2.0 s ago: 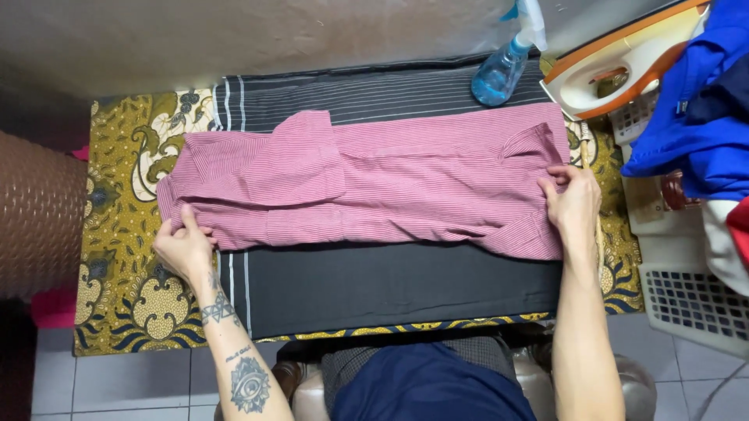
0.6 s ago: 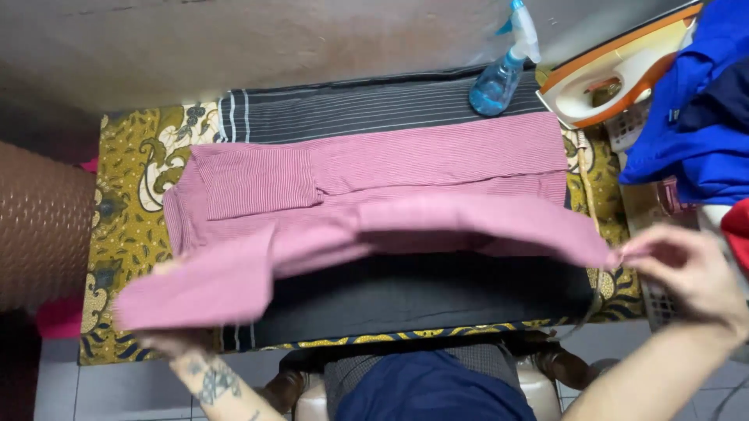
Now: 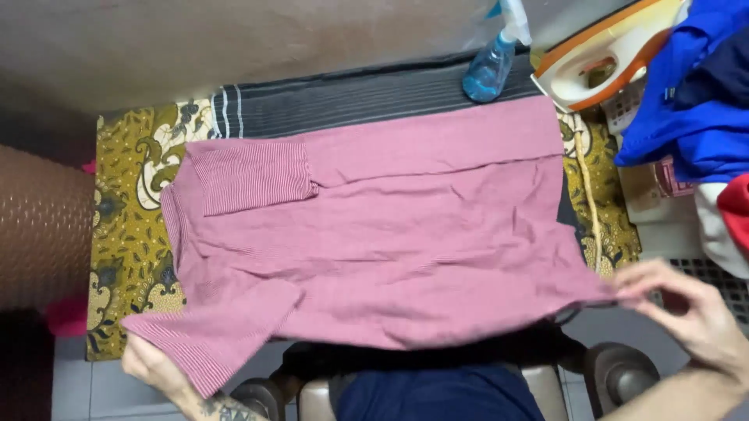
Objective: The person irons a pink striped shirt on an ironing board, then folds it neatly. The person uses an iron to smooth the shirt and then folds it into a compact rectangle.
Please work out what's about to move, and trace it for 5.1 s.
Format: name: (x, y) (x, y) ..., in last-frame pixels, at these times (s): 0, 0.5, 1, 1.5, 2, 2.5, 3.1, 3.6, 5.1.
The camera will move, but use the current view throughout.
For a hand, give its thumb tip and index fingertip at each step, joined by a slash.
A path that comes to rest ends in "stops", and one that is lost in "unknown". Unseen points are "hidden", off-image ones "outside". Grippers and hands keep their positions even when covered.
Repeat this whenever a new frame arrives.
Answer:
pink striped shirt: (374, 234) (375, 230) (376, 192) (376, 189) (376, 189) (375, 188) (371, 186) (374, 185) (384, 187)
left hand: (130, 331)/(156, 319) (166, 307)/(183, 354) (136, 182)/(171, 203) (244, 180)/(225, 179) (550, 171)/(546, 165) (538, 129)/(534, 126) (512, 100)/(507, 104) (546, 101)/(547, 101) (512, 162)/(508, 169)
right hand: (628, 306)/(618, 302) (603, 295)/(601, 303) (583, 165)/(590, 164) (567, 169)/(579, 146) (533, 223)/(574, 167) (569, 206)/(587, 201) (566, 222)/(572, 209) (566, 213)/(570, 199) (576, 183)/(580, 174)

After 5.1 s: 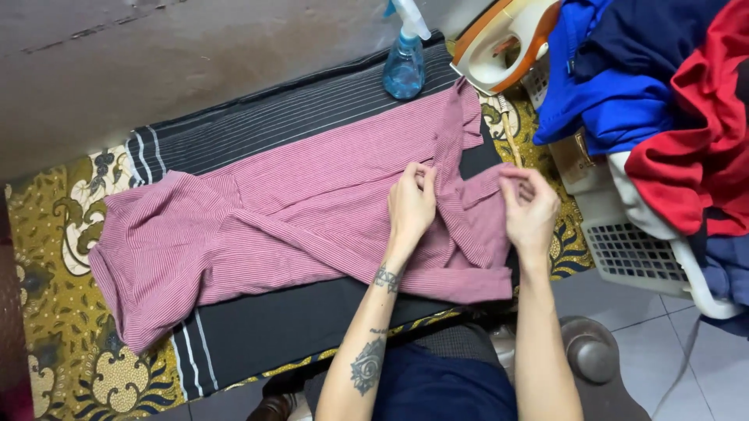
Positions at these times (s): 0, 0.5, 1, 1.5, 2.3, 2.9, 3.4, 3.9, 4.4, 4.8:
left hand: (433, 170)/(432, 175) (439, 167)/(439, 171) (435, 120)/(427, 119) (446, 99)/(426, 103) (449, 90)/(442, 97) (429, 153)/(420, 134) (440, 171)/(433, 152) (446, 191)/(438, 163) (437, 195)/(431, 168) (437, 196)/(430, 168)
right hand: (501, 177)/(502, 168) (465, 140)/(482, 129) (475, 140)/(479, 127) (443, 157)/(450, 137) (488, 151)/(496, 144) (497, 165)/(503, 156) (507, 166)/(510, 152) (502, 180)/(510, 176) (500, 168)/(504, 158) (500, 185)/(517, 167)

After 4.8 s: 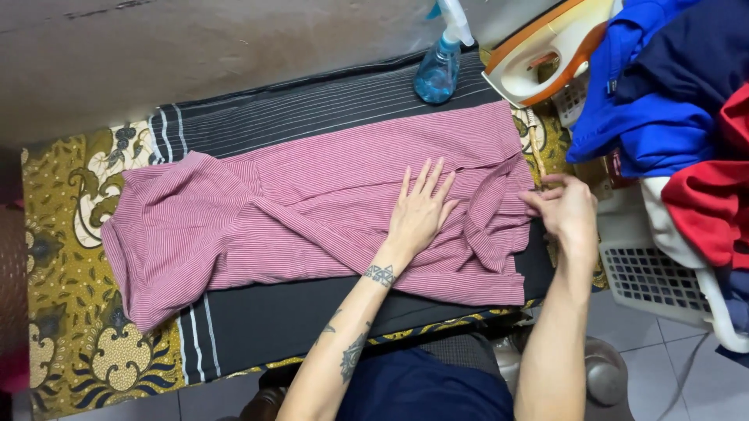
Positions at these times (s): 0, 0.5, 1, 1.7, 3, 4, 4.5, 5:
left hand: (460, 202)/(455, 174) (454, 201)/(453, 178) (452, 199)/(450, 179) (442, 195)/(442, 188) (445, 205)/(447, 194) (465, 217)/(473, 191) (499, 206)/(500, 175) (374, 276)/(371, 235)
right hand: (522, 197)/(540, 180) (523, 178)/(523, 167) (532, 166)/(531, 156) (516, 185)/(522, 172) (531, 192)/(534, 187) (527, 175)/(539, 155) (515, 256)/(523, 258) (508, 311)/(506, 306)

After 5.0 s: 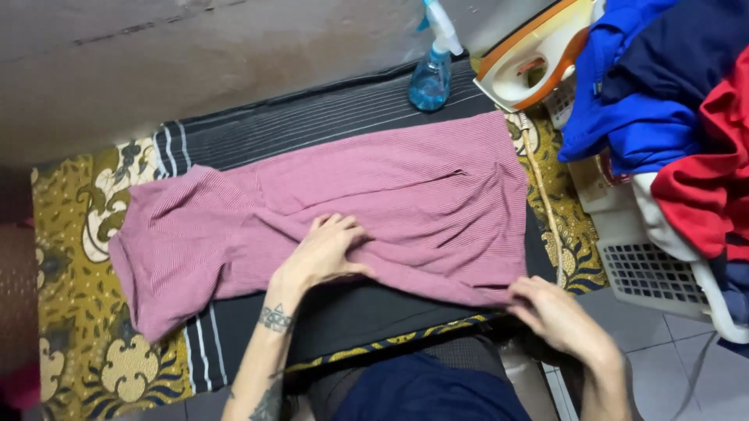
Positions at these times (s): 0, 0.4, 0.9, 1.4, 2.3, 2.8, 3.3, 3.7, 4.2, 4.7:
pink striped shirt: (325, 214) (323, 219) (325, 217) (325, 220) (334, 219) (339, 215) (342, 220) stops
left hand: (376, 278)/(372, 239) (378, 268)/(363, 263) (368, 256)/(324, 252) (361, 270)/(381, 248) (152, 295)/(139, 294) (148, 302)/(147, 309) (131, 361)/(130, 345) (150, 343)/(145, 346) (166, 289)/(143, 289) (184, 251)/(157, 251)
right hand: (511, 310)/(509, 304) (537, 271)/(531, 269) (520, 228)/(524, 232) (536, 237)/(531, 220) (533, 215)/(563, 193) (540, 226)/(544, 212) (538, 227)/(547, 222) (532, 245)/(537, 241) (535, 208)/(542, 200) (515, 203)/(521, 194)

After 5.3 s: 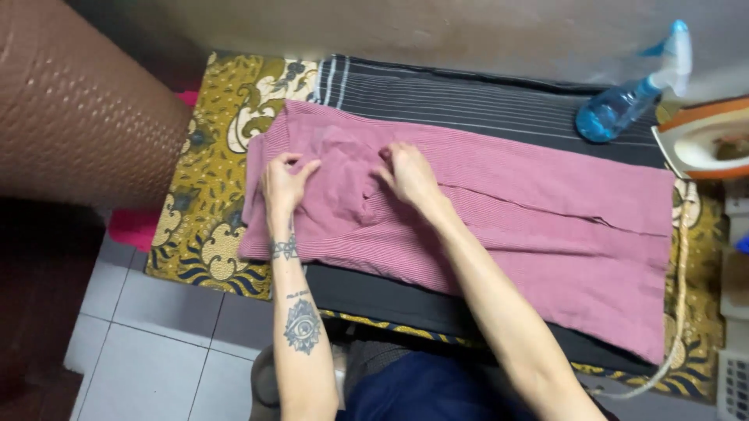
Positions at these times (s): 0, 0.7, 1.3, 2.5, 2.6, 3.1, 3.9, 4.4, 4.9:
left hand: (322, 163)/(303, 159) (299, 134)/(291, 129) (251, 225)/(245, 239) (256, 236)/(228, 238) (288, 227)/(281, 224) (424, 246)/(398, 213) (481, 262)/(457, 221) (324, 204)/(296, 194) (274, 235)/(244, 232)
right hand: (377, 170)/(382, 158) (369, 145)/(367, 123) (428, 178)/(435, 161) (633, 322)/(675, 321) (616, 296)/(649, 288) (560, 260)/(597, 241) (573, 263)/(607, 242) (487, 201)/(496, 182) (361, 146)/(364, 136)

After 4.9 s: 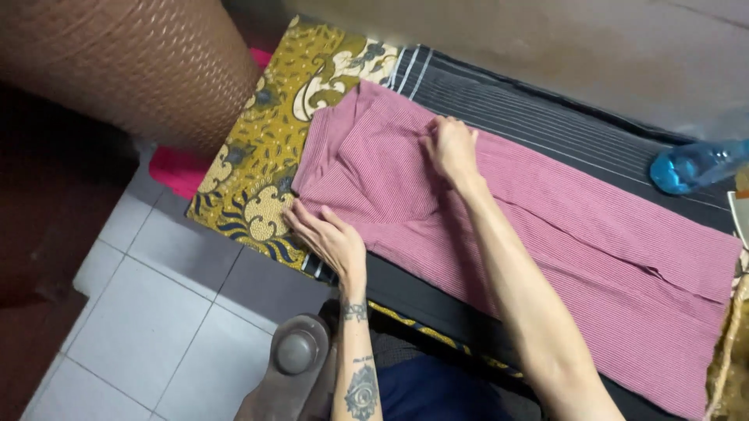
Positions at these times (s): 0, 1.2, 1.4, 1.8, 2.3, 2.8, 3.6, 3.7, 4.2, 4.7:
left hand: (325, 210)/(297, 200) (339, 187)/(326, 185) (349, 157)/(333, 161) (337, 161)/(327, 164) (293, 205)/(287, 211) (296, 205)/(283, 205) (349, 149)/(336, 155) (352, 146)/(335, 152) (352, 139)/(342, 147) (345, 155)/(334, 147)
right hand: (423, 141)/(429, 132) (386, 258)/(388, 238) (418, 216)/(427, 200) (441, 210)/(448, 194) (495, 313)/(489, 306) (621, 342)/(655, 332) (679, 294)/(688, 275) (686, 287)/(688, 274) (717, 289)/(713, 272) (710, 304)/(706, 283)

